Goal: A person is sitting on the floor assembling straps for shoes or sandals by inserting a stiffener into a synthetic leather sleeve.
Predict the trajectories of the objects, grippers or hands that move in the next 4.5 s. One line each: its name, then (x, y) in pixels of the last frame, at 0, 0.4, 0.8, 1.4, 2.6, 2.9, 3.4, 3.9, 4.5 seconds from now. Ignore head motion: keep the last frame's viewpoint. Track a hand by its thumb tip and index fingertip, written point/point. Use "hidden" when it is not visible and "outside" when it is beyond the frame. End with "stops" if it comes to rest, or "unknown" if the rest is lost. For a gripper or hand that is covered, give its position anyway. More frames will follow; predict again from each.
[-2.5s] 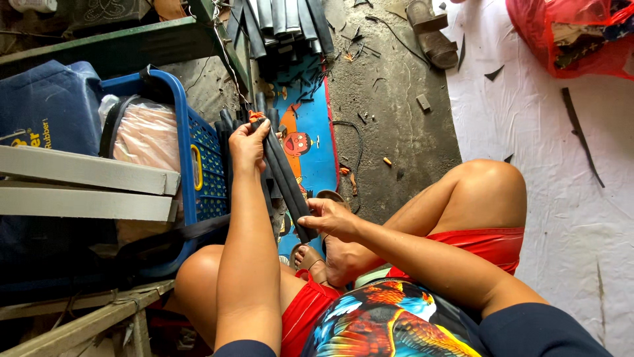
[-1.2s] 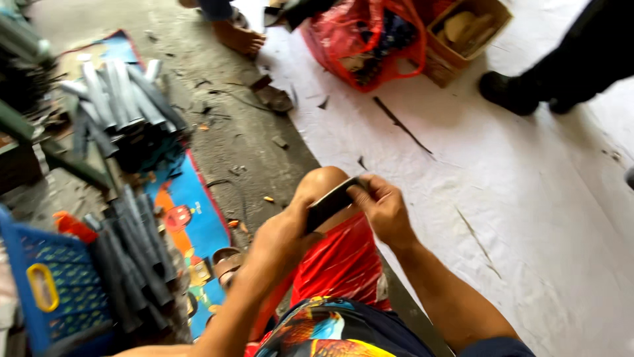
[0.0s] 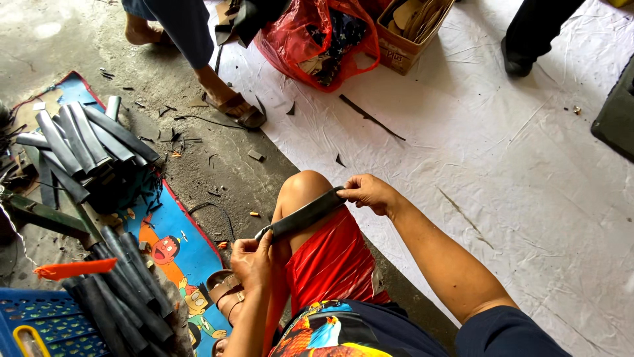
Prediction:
left hand: (267, 233)/(260, 246) (277, 232)/(268, 237) (279, 233)/(272, 240) (249, 231)/(249, 235) (268, 232)/(262, 240) (274, 233)/(274, 244) (222, 233)/(222, 244) (216, 245)/(217, 257) (230, 235)/(226, 240)
right hand: (338, 195)/(346, 194) (338, 194)/(343, 191) (339, 193)/(342, 193) (348, 186)/(351, 186) (341, 194)/(343, 197) (341, 194)/(341, 197) (366, 178)/(369, 181) (354, 182)/(358, 188) (352, 180)/(351, 180)

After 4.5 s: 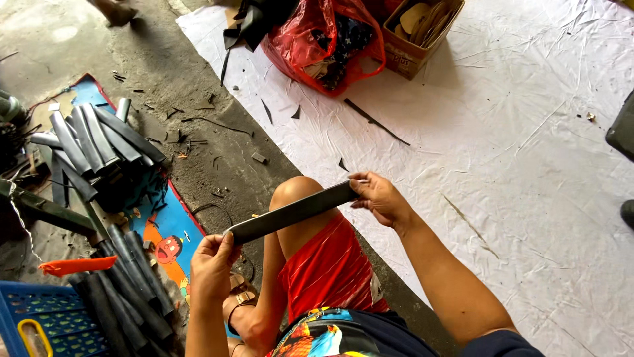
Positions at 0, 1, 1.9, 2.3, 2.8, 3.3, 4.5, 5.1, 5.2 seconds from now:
black padded leather strap: (292, 212) (298, 213) (235, 243) (202, 249) (224, 272) (175, 241) (91, 140) stops
orange fabric puller on a string: (78, 265) (78, 265) (78, 265) (78, 265) (78, 265) (78, 265) (87, 274) (95, 266) (92, 262)
left hand: (228, 236)/(225, 241) (215, 237)/(227, 242) (200, 240)/(230, 232) (194, 246)/(202, 236) (139, 256)/(146, 253) (146, 276)/(162, 272) (72, 277)/(39, 284) (76, 262)/(68, 258) (75, 268)/(68, 261)
right hand: (352, 184)/(351, 185) (358, 182)/(357, 187) (285, 247)/(277, 245) (224, 267)/(224, 281) (236, 293)/(244, 303) (156, 259)/(163, 261) (68, 283)/(63, 287) (88, 272)/(91, 278) (73, 267)/(77, 273)

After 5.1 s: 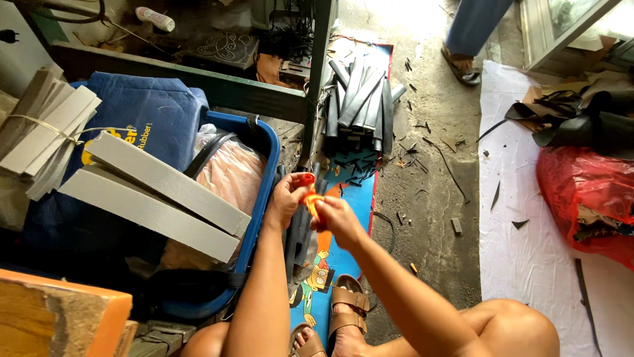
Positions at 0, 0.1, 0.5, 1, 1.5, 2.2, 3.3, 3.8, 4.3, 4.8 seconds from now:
orange fabric puller on a string: (311, 196) (312, 192) (313, 184) (312, 155) (309, 162) (318, 160) (307, 183) (313, 180) (312, 179) (344, 199)
black leather sleeve: hidden hidden hidden hidden (294, 237) (325, 245) (324, 127) (319, 128) (312, 141) (324, 154)
grey stiffener strip: (168, 183) (168, 183) (168, 183) (168, 183) (168, 183) (168, 183) (168, 183) (168, 183) (168, 183) (141, 181)
left hand: (311, 187)/(308, 177) (306, 189)/(302, 177) (317, 188)/(304, 163) (317, 171)/(313, 169) (317, 174)/(308, 172) (323, 167)/(318, 168) (327, 139)/(325, 151) (327, 151)/(312, 161) (316, 182)/(309, 180) (334, 189)/(332, 193)
right hand: (316, 204)/(309, 207) (315, 192)/(309, 197) (315, 182)/(313, 188) (330, 146)/(318, 160) (289, 232)/(298, 232) (325, 231)/(317, 228) (338, 133)/(326, 149) (311, 145)/(311, 149) (308, 149)/(310, 157) (184, 221)/(195, 200)

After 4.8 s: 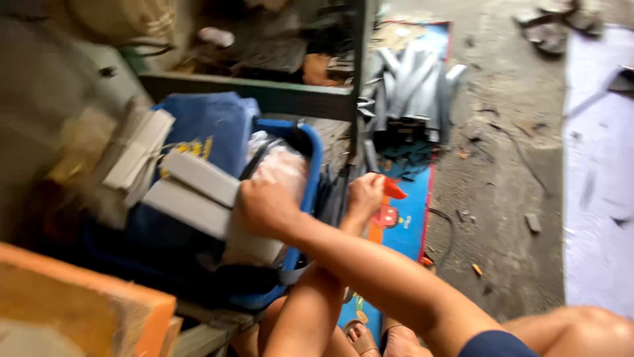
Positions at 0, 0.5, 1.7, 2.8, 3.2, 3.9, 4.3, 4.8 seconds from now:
orange fabric puller on a string: (392, 188) (374, 182) (370, 211) (361, 198) (362, 197) (360, 204) stops
black leather sleeve: (369, 144) (363, 132) (367, 129) stops
grey stiffener strip: (206, 179) (221, 184) (374, 185) (377, 218) (379, 220) (375, 222) (371, 226) (372, 227)
left hand: (380, 179)/(379, 183) (382, 178)/(376, 175) (375, 178)/(373, 173) (365, 179)/(368, 174) (362, 173)/(369, 174) (370, 177)/(372, 169) (373, 177)/(375, 175) (369, 172)/(372, 182)
right hand: (239, 212)/(247, 194) (238, 214)/(244, 191) (370, 199)/(370, 206) (380, 205)/(381, 187) (384, 187)/(365, 193) (389, 181)/(363, 193) (365, 190)/(370, 191) (371, 183)/(379, 187)

